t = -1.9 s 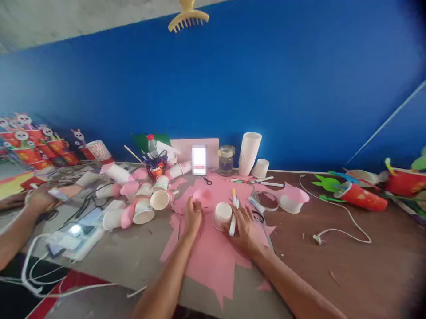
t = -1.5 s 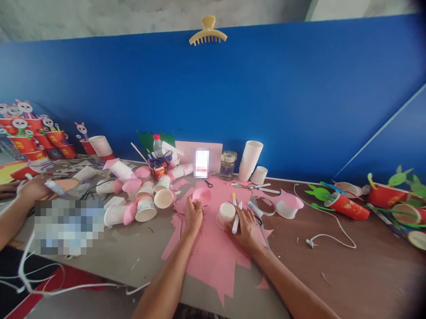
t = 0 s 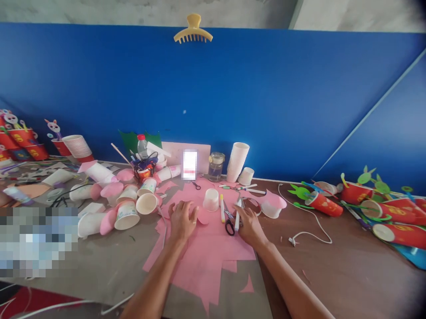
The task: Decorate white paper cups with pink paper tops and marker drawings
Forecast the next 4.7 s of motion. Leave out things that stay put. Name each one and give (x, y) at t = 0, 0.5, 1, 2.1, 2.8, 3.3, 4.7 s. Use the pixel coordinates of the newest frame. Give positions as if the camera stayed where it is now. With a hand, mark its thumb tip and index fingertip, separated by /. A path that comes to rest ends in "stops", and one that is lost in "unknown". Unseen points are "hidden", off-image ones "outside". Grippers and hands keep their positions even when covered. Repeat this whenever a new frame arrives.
pink paper circle: (202, 215) (209, 227) (217, 232) (199, 206) (199, 206) (201, 207) (210, 228)
white marker with purple cap: (238, 215) (232, 217) (236, 221) (238, 222) (238, 221) (252, 214) (230, 207)
pale blue glue tube: (230, 215) (228, 211) (226, 220) (244, 208) (244, 208) hidden (250, 202)
left hand: (195, 207)/(195, 205) (211, 222)/(216, 218) (223, 233)/(223, 220) (215, 223)/(219, 221) (219, 228)/(221, 227) (200, 210)/(200, 203) (206, 217)/(206, 208)
right hand: (235, 218)/(232, 208) (236, 219)/(225, 210) (227, 222)/(227, 212) (237, 215)/(232, 221) (233, 216)/(231, 226) (246, 209)/(240, 207) (252, 205)/(250, 203)

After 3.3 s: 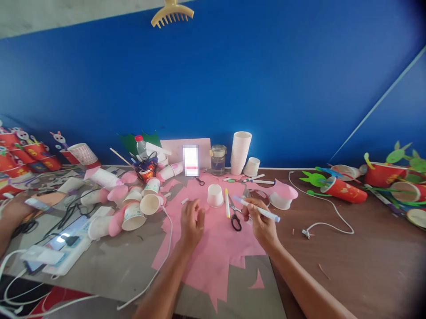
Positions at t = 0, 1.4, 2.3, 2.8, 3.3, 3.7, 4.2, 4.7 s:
pink paper circle: (202, 205) (215, 225) (212, 223) (213, 226) stops
white marker with purple cap: (256, 209) (233, 201) stops
pale blue glue tube: hidden (256, 195) (222, 219) stops
left hand: (201, 208)/(201, 200) (209, 214)/(209, 204) (219, 223)/(219, 218) (222, 225)/(221, 220) stops
right hand: (250, 204)/(243, 202) (257, 198)/(256, 195) (231, 217)/(230, 221) (232, 219)/(232, 225) (232, 211)/(233, 231) (232, 211)/(233, 232) (234, 213)/(230, 222) (232, 219)/(231, 224)

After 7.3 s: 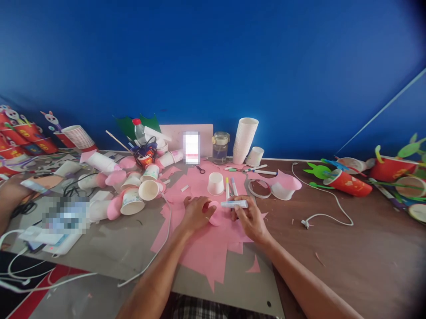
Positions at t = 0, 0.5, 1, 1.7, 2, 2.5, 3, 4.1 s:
pale blue glue tube: (234, 204) (226, 214) (227, 215) (225, 216) (233, 211) (226, 216) (228, 215) (233, 213)
left hand: (213, 206)/(213, 206) (211, 207)/(211, 213) (212, 207)/(212, 214) stops
right hand: (236, 205)/(236, 203) (227, 215)/(224, 212) (229, 216)/(224, 214) (226, 218)/(221, 217) (233, 212)/(229, 211) (226, 217)/(221, 216) (230, 217)/(225, 213) (234, 214)/(230, 212)

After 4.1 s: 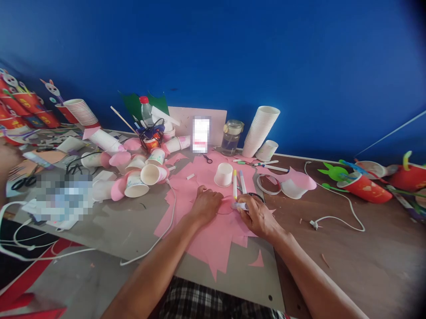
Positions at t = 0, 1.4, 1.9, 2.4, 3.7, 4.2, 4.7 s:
pale blue glue tube: (241, 206) (232, 207) (232, 207) (234, 207) (226, 210) (235, 205) (231, 206)
left hand: (218, 199)/(220, 204) (217, 196)/(228, 186) (218, 198)/(220, 194) (215, 199)/(214, 204) (212, 199)/(212, 207) (215, 198)/(214, 206) (216, 199)/(219, 194)
right hand: (242, 207)/(237, 205) (232, 206)/(230, 203) (234, 207)/(231, 206) (235, 209)/(232, 206) (230, 211)/(225, 208) (238, 207)/(234, 202) (233, 208)/(230, 205)

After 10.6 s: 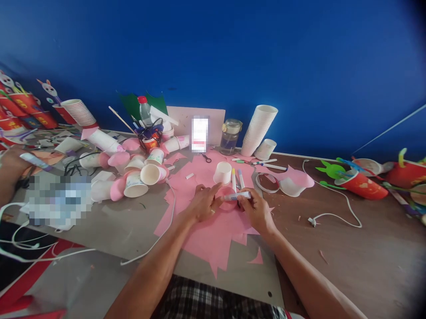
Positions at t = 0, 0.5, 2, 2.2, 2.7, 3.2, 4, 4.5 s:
pale blue glue tube: (237, 196) (232, 202) (235, 199) (235, 199) (231, 203) (237, 203) (237, 200) (236, 199)
left hand: (221, 196)/(224, 185) (212, 201)/(223, 185) (216, 197)/(223, 187) (219, 198)/(224, 186) (215, 198)/(222, 185) (214, 198)/(221, 186) (214, 198)/(221, 186) (221, 194)/(226, 187)
right hand: (240, 195)/(238, 194) (234, 203)/(231, 200) (237, 199)/(235, 198) (237, 198)/(236, 198) (233, 204)/(230, 201) (238, 204)/(236, 201) (240, 200)/(237, 198) (239, 197)/(237, 198)

